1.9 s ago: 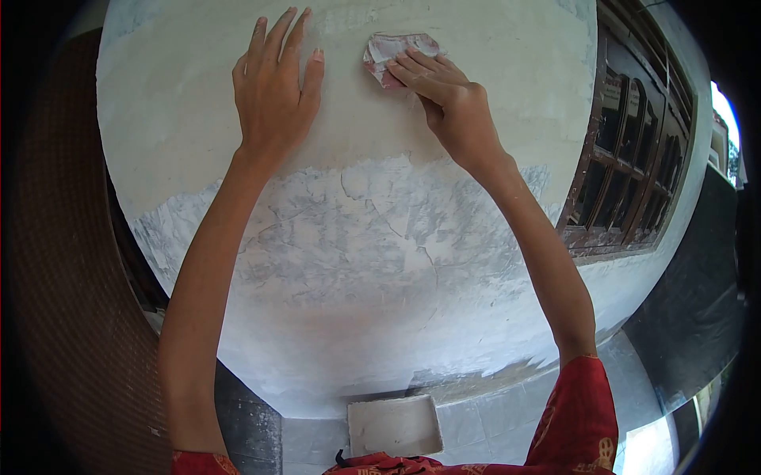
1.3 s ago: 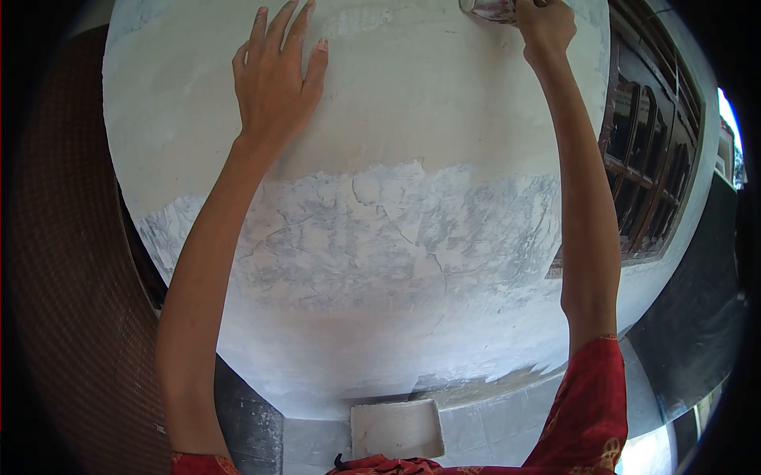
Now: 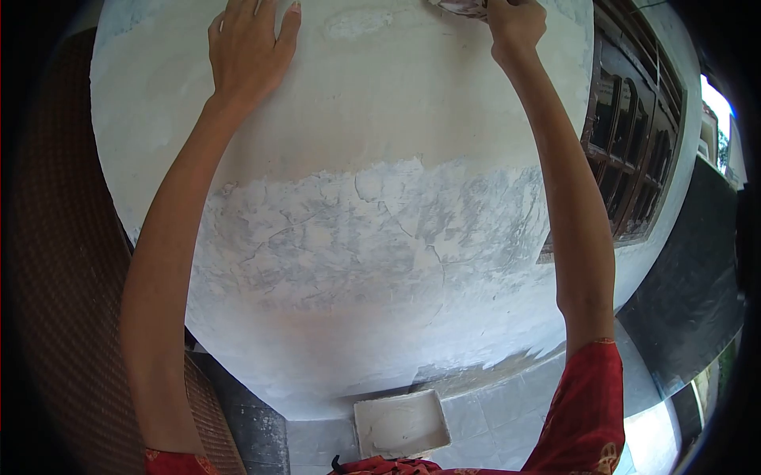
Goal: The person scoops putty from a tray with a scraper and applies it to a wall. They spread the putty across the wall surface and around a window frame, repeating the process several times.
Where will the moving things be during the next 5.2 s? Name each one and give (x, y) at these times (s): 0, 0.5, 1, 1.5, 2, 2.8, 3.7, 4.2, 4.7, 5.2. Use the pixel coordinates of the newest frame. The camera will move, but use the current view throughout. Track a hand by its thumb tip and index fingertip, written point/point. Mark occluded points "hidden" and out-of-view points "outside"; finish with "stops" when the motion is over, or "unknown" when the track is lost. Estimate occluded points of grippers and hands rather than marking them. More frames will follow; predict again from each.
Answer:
dark red putty scraper: (461, 6) (439, 12) (481, 16) (447, 4) (453, 13) (492, 19) (500, 10) (435, 9) (432, 31) hidden
right hand: outside outside (509, 8)/outside outside (487, 7)/outside (514, 18)/(523, 7) (523, 12)/(529, 2) (474, 2)/outside (463, 3)/outside (487, 6)/outside

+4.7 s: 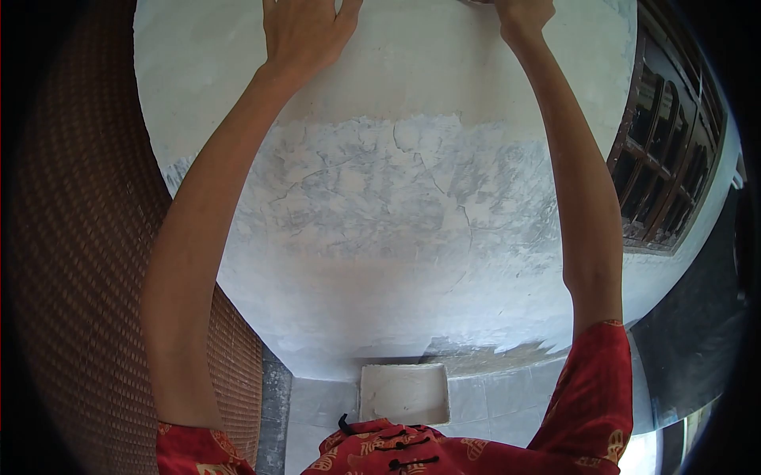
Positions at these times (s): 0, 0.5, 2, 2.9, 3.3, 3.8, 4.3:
dark red putty scraper: (478, 1) hidden outside outside outside (546, 5) (608, 138)
left hand: outside outside outside outside outside (350, 21)/outside (310, 156)/(267, 55)
right hand: outside outside outside outside outside (574, 10)/(585, 13) (634, 157)/(636, 148)

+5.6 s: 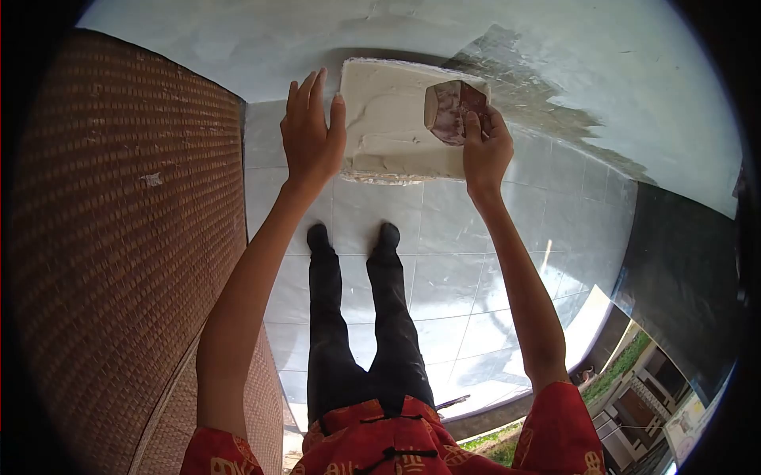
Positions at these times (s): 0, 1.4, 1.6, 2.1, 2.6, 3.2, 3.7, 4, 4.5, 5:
dark red putty scraper: (455, 112) (388, 164) (388, 165) (414, 162) (512, 104) hidden hidden hidden hidden hidden
left hand: (338, 100)/(322, 72) (361, 168)/(338, 156) (360, 170)/(339, 157) (366, 172)/(345, 159) (390, 88)/(364, 49) unknown
right hand: (471, 113)/(475, 105) (399, 162)/(389, 156) (400, 163)/(390, 157) (426, 152)/(421, 141) (544, 110)/(527, 96) unknown

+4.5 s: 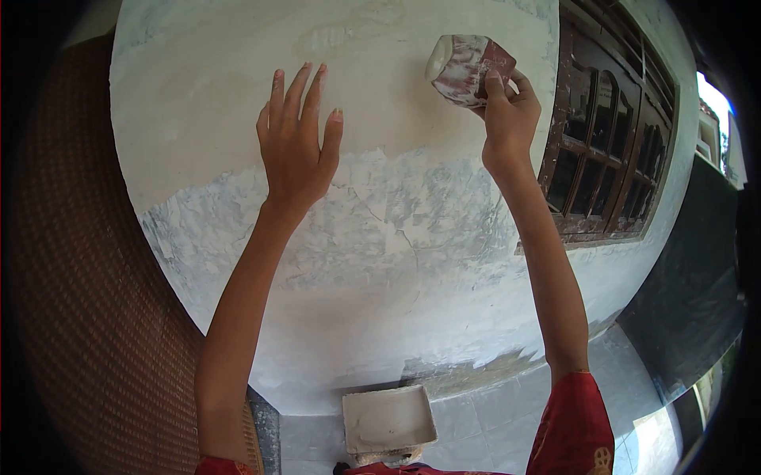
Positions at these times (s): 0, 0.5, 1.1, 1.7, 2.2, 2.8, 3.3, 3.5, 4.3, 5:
dark red putty scraper: (468, 70) (373, 37) (376, 88) (412, 33) (431, 26) (379, 27) (425, 30) (388, 36) (382, 34) (391, 12)
right hand: (490, 74)/(491, 70) (386, 72)/(357, 46) (387, 121)/(360, 101) (436, 23)/(445, 9) (455, 16)/(462, 3) (408, 11)/outside (448, 21)/(453, 8) (414, 21)/(424, 9) (410, 22)/(419, 9) outside

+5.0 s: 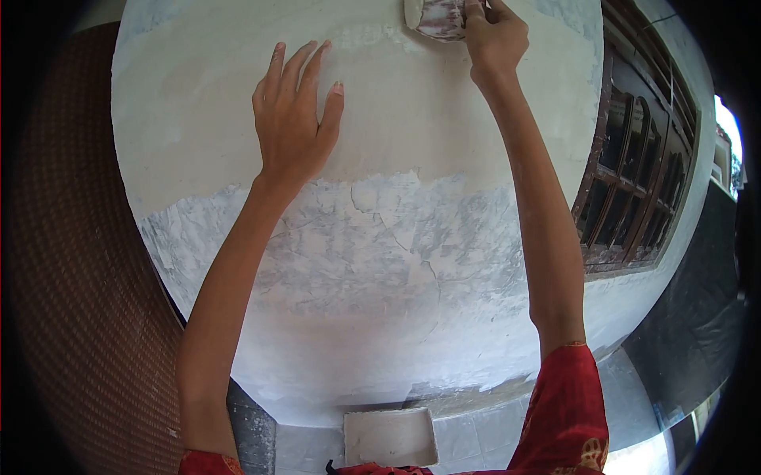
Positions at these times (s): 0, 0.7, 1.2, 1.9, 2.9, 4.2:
dark red putty scraper: (439, 14) (504, 36) (457, 31) (507, 36) (462, 39) (447, 36)
right hand: (474, 4)/outside (525, 36)/(535, 24) (489, 25)/(497, 10) (522, 29)/(522, 21) (493, 34)/(499, 25) (486, 26)/(490, 17)

